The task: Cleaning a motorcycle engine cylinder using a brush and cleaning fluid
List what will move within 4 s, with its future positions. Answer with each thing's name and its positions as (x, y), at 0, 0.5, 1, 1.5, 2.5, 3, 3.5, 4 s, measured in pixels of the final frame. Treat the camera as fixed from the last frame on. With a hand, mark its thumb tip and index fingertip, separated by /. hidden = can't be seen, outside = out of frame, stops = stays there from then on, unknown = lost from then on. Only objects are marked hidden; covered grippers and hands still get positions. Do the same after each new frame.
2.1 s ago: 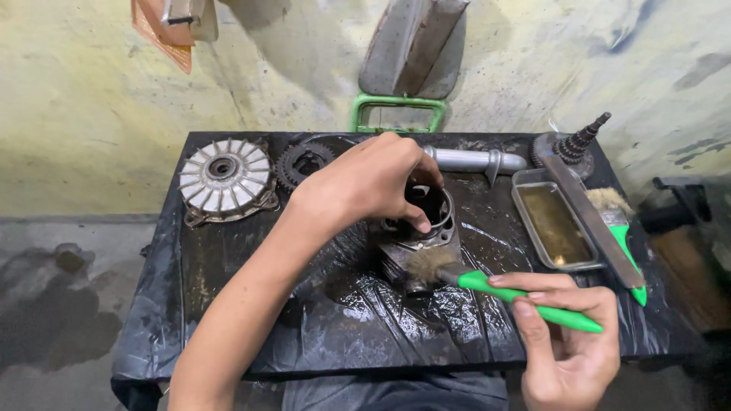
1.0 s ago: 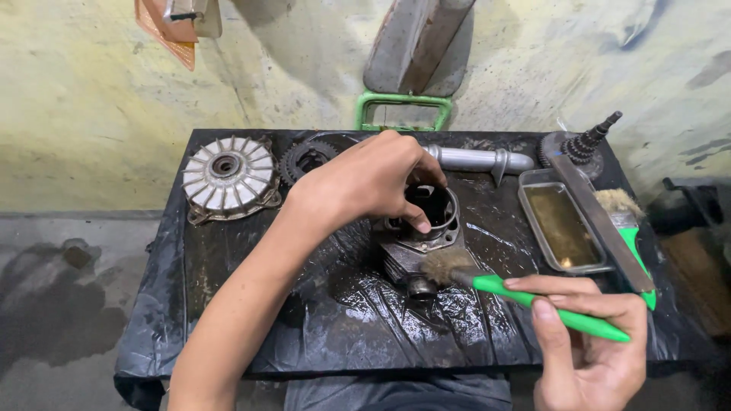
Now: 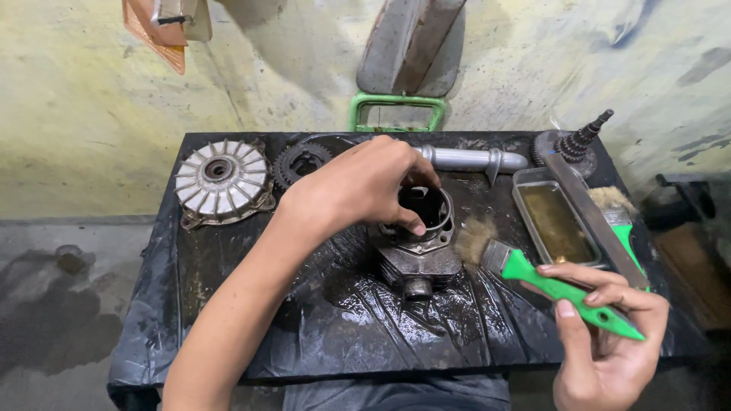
green-handled paintbrush: (544, 281) (540, 285) (561, 289) (537, 295) (484, 302) (505, 297) (525, 301) (522, 286)
right hand: (570, 301)/(598, 302) (569, 307)/(590, 305) (601, 290)/(623, 291) (573, 303)/(589, 293) (508, 305)/(509, 302) (551, 322)/(564, 315) (571, 318)/(582, 310) (555, 314)/(562, 324)

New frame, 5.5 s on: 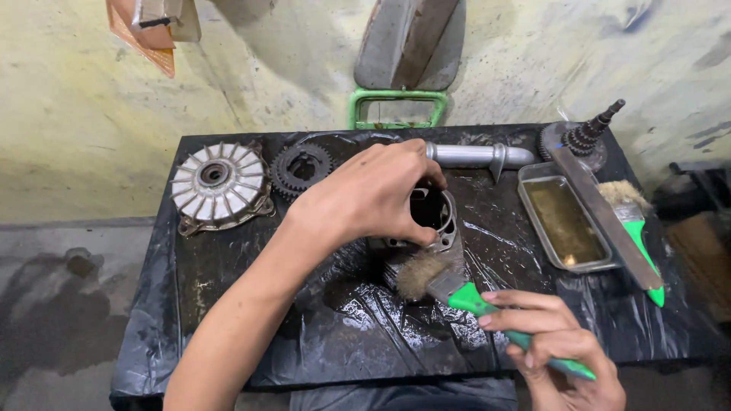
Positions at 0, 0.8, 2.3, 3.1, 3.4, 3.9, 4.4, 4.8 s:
green-handled paintbrush: (489, 311) (508, 311) (528, 308) (515, 310) (531, 312) (512, 305) (518, 308) (526, 301)
right hand: (517, 350)/(530, 361) (530, 343)/(545, 361) (555, 319)/(565, 329) (543, 321)/(551, 323) (564, 320)/(583, 327) (534, 307)/(543, 308) (543, 313)/(557, 311) (564, 306)/(583, 311)

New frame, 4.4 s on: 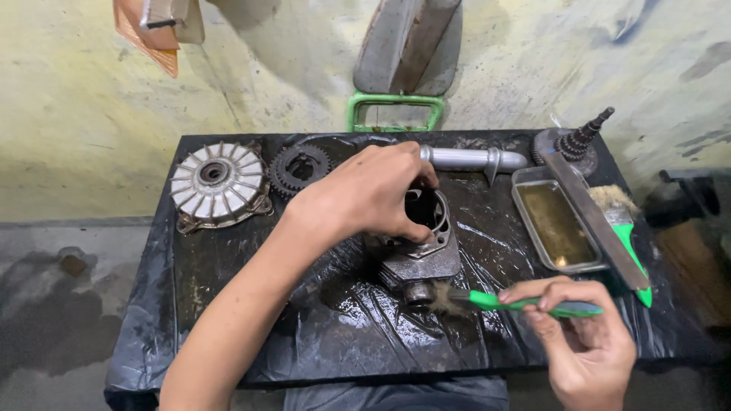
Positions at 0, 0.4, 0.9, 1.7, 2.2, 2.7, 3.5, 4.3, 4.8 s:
green-handled paintbrush: (508, 304) (516, 297) (489, 299) (551, 280) (498, 308) (522, 286) (544, 277) (530, 271) (542, 237)
right hand: (532, 308)/(546, 307) (552, 302)/(571, 306) (508, 297)/(516, 300) (575, 286)/(594, 292) (521, 324)/(522, 343) (543, 304)/(551, 331) (577, 283)/(592, 289) (554, 285)/(567, 296) (565, 238)/(583, 238)

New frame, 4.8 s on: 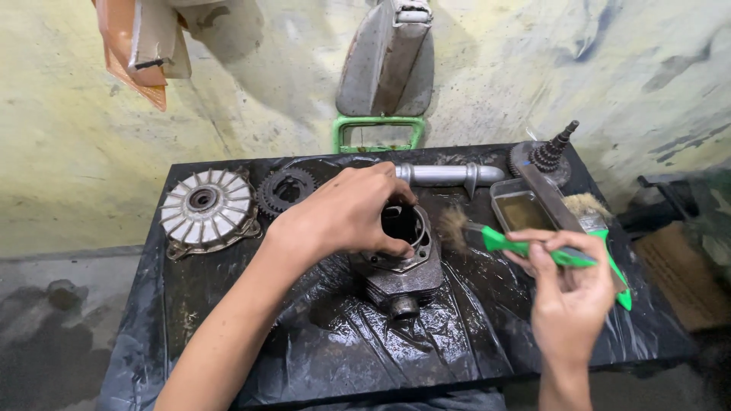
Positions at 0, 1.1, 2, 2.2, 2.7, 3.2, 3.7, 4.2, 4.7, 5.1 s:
green-handled paintbrush: (514, 245) (486, 224) (483, 226) (514, 268) (485, 231) (465, 224) (504, 279) (513, 264) (472, 224) (526, 267)
right hand: (534, 246)/(550, 245) (501, 226)/(519, 228) (504, 234)/(506, 228) (537, 274)/(539, 270) (501, 240)/(501, 235) (479, 235)/(471, 236) (530, 291)/(527, 290) (537, 270)/(536, 266) (489, 237)/(481, 238) (560, 271)/(562, 265)

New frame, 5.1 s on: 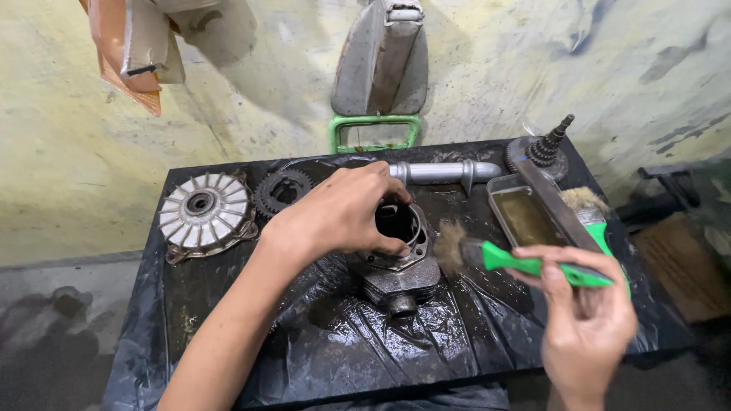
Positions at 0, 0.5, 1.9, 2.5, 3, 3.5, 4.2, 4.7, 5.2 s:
green-handled paintbrush: (519, 263) (518, 252) (514, 254) (472, 229) (458, 231) (463, 233) (493, 257) (498, 251) (481, 246)
right hand: (551, 265)/(554, 260) (552, 255)/(556, 249) (546, 266)/(537, 261) (491, 243)/(484, 235) (473, 245)/(463, 239) (478, 254)/(462, 253) (516, 268)/(501, 268) (524, 266)/(509, 266) (502, 266)/(487, 271)

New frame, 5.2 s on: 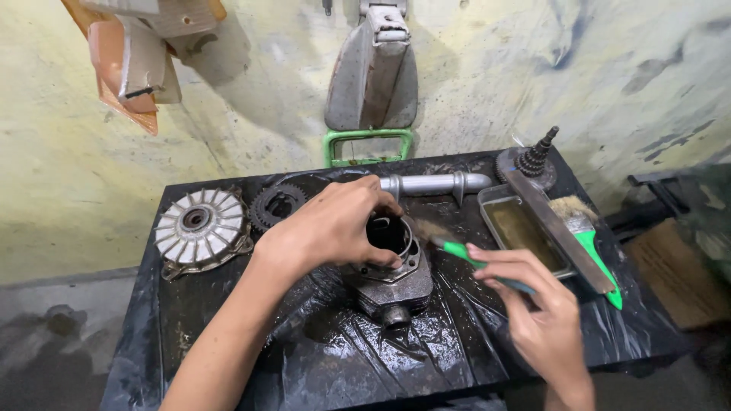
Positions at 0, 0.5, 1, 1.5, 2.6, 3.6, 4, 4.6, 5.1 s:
green-handled paintbrush: (469, 256) (459, 243) (454, 241) (453, 242) (498, 306) (472, 325) (471, 318) (473, 305) (480, 307)
right hand: (491, 275)/(476, 281) (476, 261)/(462, 264) (469, 256)/(455, 260) (471, 255)/(455, 256) (524, 301)/(513, 301) (502, 332)/(490, 338) (502, 318)/(490, 319) (518, 307)/(512, 305) (522, 309)/(523, 309)

